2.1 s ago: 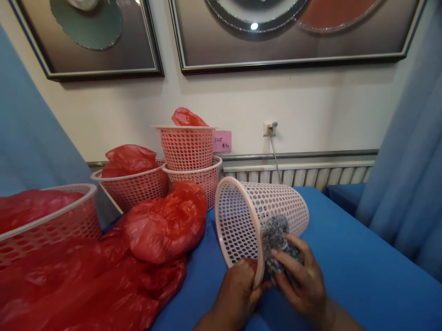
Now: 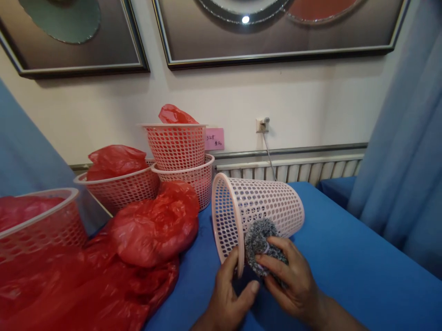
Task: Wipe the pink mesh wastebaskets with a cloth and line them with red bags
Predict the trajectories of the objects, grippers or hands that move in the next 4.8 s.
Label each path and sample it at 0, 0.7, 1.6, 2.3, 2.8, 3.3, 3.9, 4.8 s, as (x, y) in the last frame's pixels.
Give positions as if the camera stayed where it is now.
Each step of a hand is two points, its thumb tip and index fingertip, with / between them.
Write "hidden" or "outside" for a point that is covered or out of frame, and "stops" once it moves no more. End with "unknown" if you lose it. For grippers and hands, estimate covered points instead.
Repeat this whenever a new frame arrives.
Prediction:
pink mesh wastebasket: (256, 214) (250, 228) (254, 221) (244, 216) (254, 223) (254, 219) (255, 214) (254, 220)
gray cleaning cloth: (262, 245) (290, 222) (283, 229) (267, 243) (303, 225) (289, 222) (270, 243) (276, 249)
left hand: (257, 282)/(251, 245) (270, 301)/(268, 274) (257, 283)/(268, 274) (255, 277)/(260, 253) (265, 294)/(269, 282) (248, 290)/(267, 268) (260, 290)/(260, 252) (264, 289)/(270, 278)
right hand: (274, 270)/(259, 260) (291, 238)/(290, 226) (289, 241)/(286, 230) (274, 267)/(264, 257) (301, 218)/(303, 212) (291, 233)/(291, 222) (278, 269)/(268, 259) (279, 267)/(273, 256)

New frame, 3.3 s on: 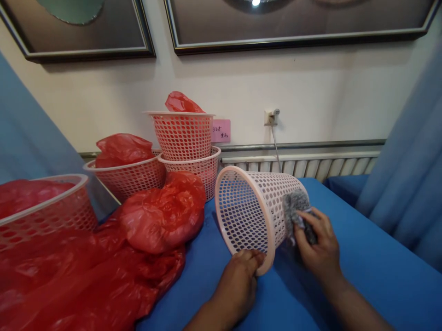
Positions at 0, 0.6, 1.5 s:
gray cleaning cloth: (297, 216) (279, 237) (284, 243)
left hand: (253, 280)/(272, 261) (265, 281)/(266, 245) (270, 281)/(276, 270)
right hand: (300, 227)/(299, 216) (286, 263)/(276, 252) (287, 260)/(282, 250)

